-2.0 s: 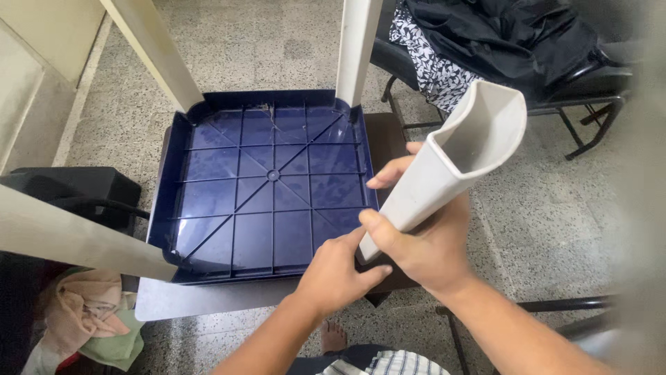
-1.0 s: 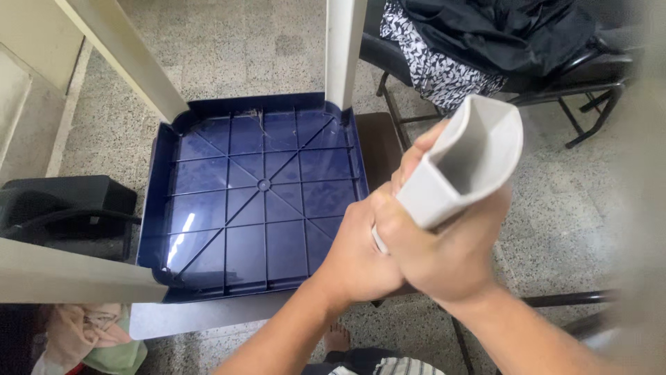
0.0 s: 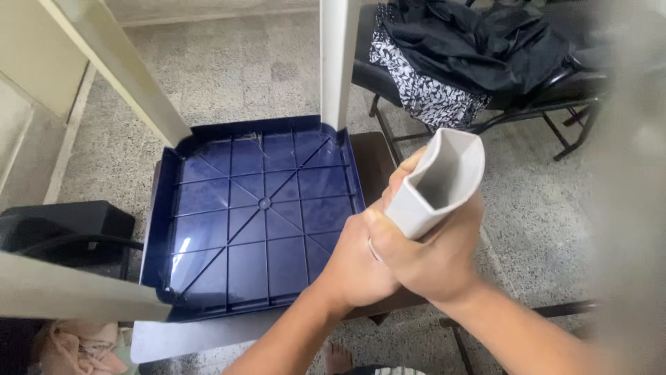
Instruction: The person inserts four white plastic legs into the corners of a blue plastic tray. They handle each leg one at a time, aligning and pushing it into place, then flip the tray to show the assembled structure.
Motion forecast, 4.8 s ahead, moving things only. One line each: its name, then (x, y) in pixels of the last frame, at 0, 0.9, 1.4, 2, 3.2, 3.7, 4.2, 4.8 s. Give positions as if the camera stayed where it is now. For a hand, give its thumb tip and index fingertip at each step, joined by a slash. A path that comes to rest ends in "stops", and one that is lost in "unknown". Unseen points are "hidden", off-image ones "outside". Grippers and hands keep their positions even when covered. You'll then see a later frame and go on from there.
blue plastic tray table: (262, 210) (262, 210) (262, 210) (262, 210) (267, 210) (284, 207) (301, 179) (305, 189)
white plastic leg: (421, 200) (390, 231) (396, 224) (418, 191) (418, 191) (420, 64) outside outside
left hand: (429, 243)/(429, 181) (409, 248)/(417, 222) (411, 249)/(413, 225) (394, 271)/(376, 215) (285, 299)/(274, 294) (307, 234)/(277, 249) (319, 117)/(279, 136) (327, 76)/(289, 81)
right hand: (370, 215)/(400, 177) (292, 189)/(320, 110) (249, 181)/(285, 74) (448, 48)/(417, 60) (378, 292)/(378, 212) (392, 234)/(387, 166) (432, 209)/(414, 166) (427, 192)/(416, 150)

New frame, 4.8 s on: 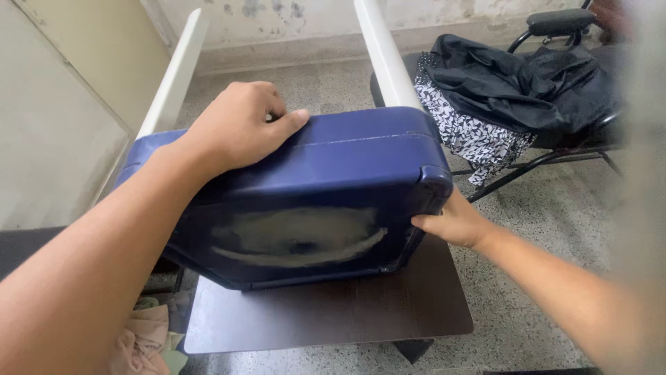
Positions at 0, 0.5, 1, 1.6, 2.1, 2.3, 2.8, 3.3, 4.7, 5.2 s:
blue plastic tray table: (297, 208) (289, 208) (290, 207) (287, 194) (262, 123) (271, 104) (262, 123) (257, 136) (269, 163) (286, 160)
white plastic leg: (385, 52) (388, 60) (381, 59) (369, 33) (377, 118) (381, 157) (392, 268) (394, 292) (408, 334) (429, 344)
left hand: (305, 117)/(282, 120) (148, 120)/(109, 65) (186, 246)/(196, 207) (183, 225)/(198, 202) (119, 103)/(144, 111) (101, 90)/(139, 105) (86, 77)/(138, 88) (94, 96)/(144, 103) (116, 175)/(151, 182) (119, 182)/(146, 189)
right hand: (415, 221)/(408, 182) (409, 222)/(412, 184) (403, 252)/(396, 207) (407, 246)/(401, 202) (415, 141)/(407, 132) (438, 81)/(415, 107) (432, 56)/(403, 79) (432, 71)/(403, 92) (454, 144)/(485, 115) (452, 152)/(480, 123)

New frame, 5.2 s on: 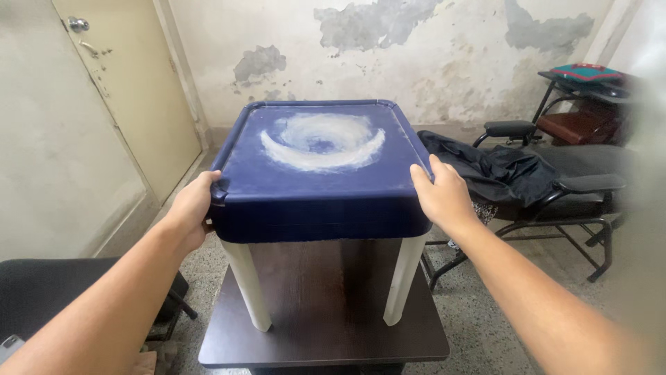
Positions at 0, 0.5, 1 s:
right hand: (415, 167)/(433, 156) (416, 168)/(436, 151) (362, 189)/(397, 227)

